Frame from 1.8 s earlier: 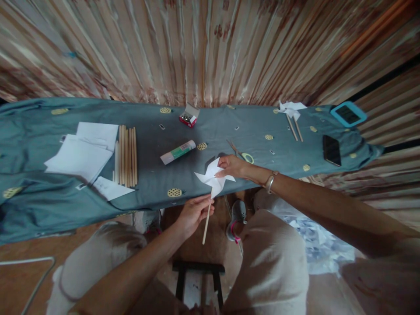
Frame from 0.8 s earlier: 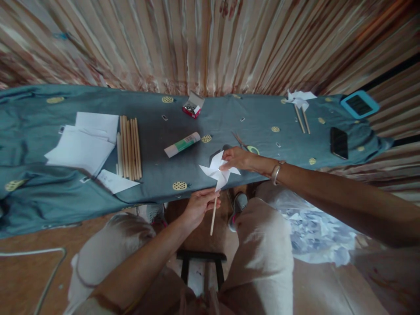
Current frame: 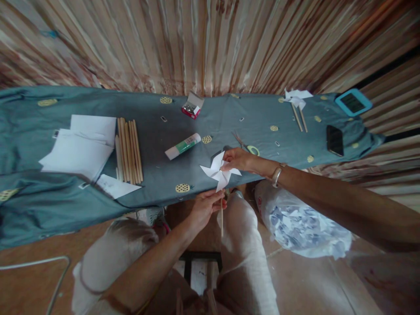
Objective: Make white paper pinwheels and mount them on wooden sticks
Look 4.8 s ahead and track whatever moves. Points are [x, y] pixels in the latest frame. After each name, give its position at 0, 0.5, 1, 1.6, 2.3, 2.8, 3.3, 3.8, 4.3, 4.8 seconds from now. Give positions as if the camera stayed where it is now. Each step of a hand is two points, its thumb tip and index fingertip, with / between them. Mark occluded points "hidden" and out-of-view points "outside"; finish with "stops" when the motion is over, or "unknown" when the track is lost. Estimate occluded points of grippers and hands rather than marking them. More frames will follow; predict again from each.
white paper pinwheel on a wooden stick: [220, 175] [222, 173] [220, 153] [218, 133] [224, 134] [229, 167] [223, 174] stops
left hand: [228, 193]/[226, 193] [229, 190]/[226, 190] [226, 174]/[223, 174] [223, 155]/[218, 155] [228, 154]/[221, 154] [230, 188]/[227, 187] [227, 192]/[224, 192] [230, 194]/[228, 194] stops
right hand: [220, 173]/[221, 164] [221, 171]/[223, 162] [228, 145]/[227, 147] [240, 132]/[233, 138] [237, 143]/[233, 148] [246, 152]/[240, 159] [225, 169]/[227, 172] [222, 170]/[229, 172] [221, 172]/[227, 173] [220, 172]/[226, 174]

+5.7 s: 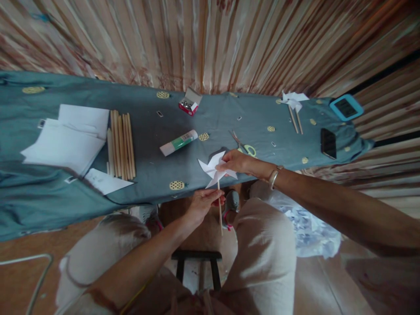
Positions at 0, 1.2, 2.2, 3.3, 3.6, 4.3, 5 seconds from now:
white paper pinwheel on a wooden stick: [217, 172] [219, 168] [213, 126] [220, 130] [218, 129] [232, 140] [226, 134]
left hand: [227, 190]/[225, 195] [225, 190]/[225, 192] [217, 152]/[214, 151] [220, 159]/[213, 157] [218, 158]/[212, 156] [220, 166]/[218, 162] [219, 162]/[214, 159]
right hand: [214, 170]/[221, 172] [216, 157]/[219, 165] [206, 176]/[206, 182] [233, 137]/[232, 142] [224, 143]/[222, 147] [252, 128]/[247, 133] [242, 134]/[240, 138]

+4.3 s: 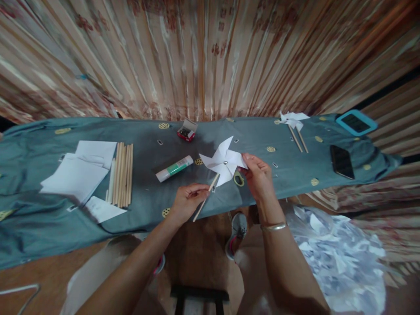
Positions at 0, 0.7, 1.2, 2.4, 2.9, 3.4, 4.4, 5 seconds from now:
white paper pinwheel on a wooden stick: [224, 166] [218, 161] [213, 159] [221, 162] [219, 160] [215, 158] [223, 163] [222, 162]
right hand: [243, 155]/[240, 159] [233, 162]/[233, 165] [218, 171]/[219, 176] [238, 161]/[235, 163] [233, 165]/[229, 168] [228, 170]/[221, 179] [240, 160]/[237, 165] [232, 165]/[229, 169]

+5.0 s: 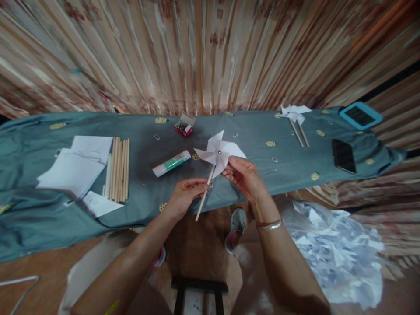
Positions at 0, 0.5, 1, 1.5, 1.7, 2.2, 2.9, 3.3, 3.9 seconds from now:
right hand: [229, 159]/[226, 163] [227, 161]/[225, 164] [224, 166]/[223, 165] [240, 152]/[237, 157] [238, 156]/[238, 158] [233, 158]/[233, 160] [223, 165]/[223, 168] [242, 156]/[238, 158] [233, 159]/[232, 163]

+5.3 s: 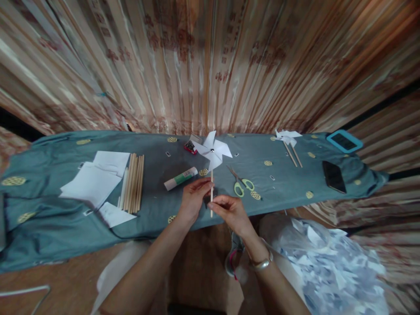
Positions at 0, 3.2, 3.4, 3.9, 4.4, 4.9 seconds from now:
white paper pinwheel on a wooden stick: [213, 155] [276, 140] stops
square sheet of white paper: [93, 185] [92, 182] [93, 182] [92, 182] [166, 197] [217, 202]
left hand: [216, 183]/[213, 180] [114, 190]/[109, 181] [110, 190]/[107, 181] [102, 187]/[103, 187] [163, 195]/[165, 196] [204, 192]/[207, 186]
right hand: [206, 206]/[211, 209] [205, 187]/[206, 176] [205, 187]/[206, 176] [205, 187]/[205, 175] [217, 179]/[214, 171] [215, 188]/[214, 184]

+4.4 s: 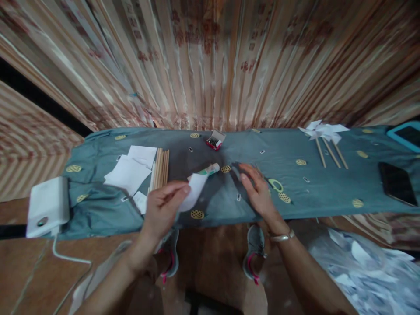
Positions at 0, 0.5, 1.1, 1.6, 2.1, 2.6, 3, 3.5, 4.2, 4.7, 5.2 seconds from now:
square sheet of white paper: [192, 191] [239, 201] [241, 199] [242, 198] [242, 197] [242, 198] [241, 197] [241, 198] [244, 196] [245, 190] [240, 194]
left hand: [189, 189]/[189, 190] [227, 189]/[230, 183] [227, 197]/[231, 191] [230, 196]/[231, 190] [229, 193]/[230, 192] [224, 198]/[225, 200] [223, 202]/[224, 205] [222, 205]/[228, 201] [230, 205]/[233, 196] [239, 205]/[241, 204] [233, 199]/[235, 201]
right hand: [242, 176]/[237, 168] [238, 186]/[237, 181] [233, 181]/[233, 174] [236, 178]/[235, 174] [236, 179]/[235, 174] [235, 179]/[235, 174] [235, 179]/[236, 175] [235, 179]/[235, 175] [247, 171]/[241, 170] [260, 178]/[252, 174] [248, 197]/[246, 202]

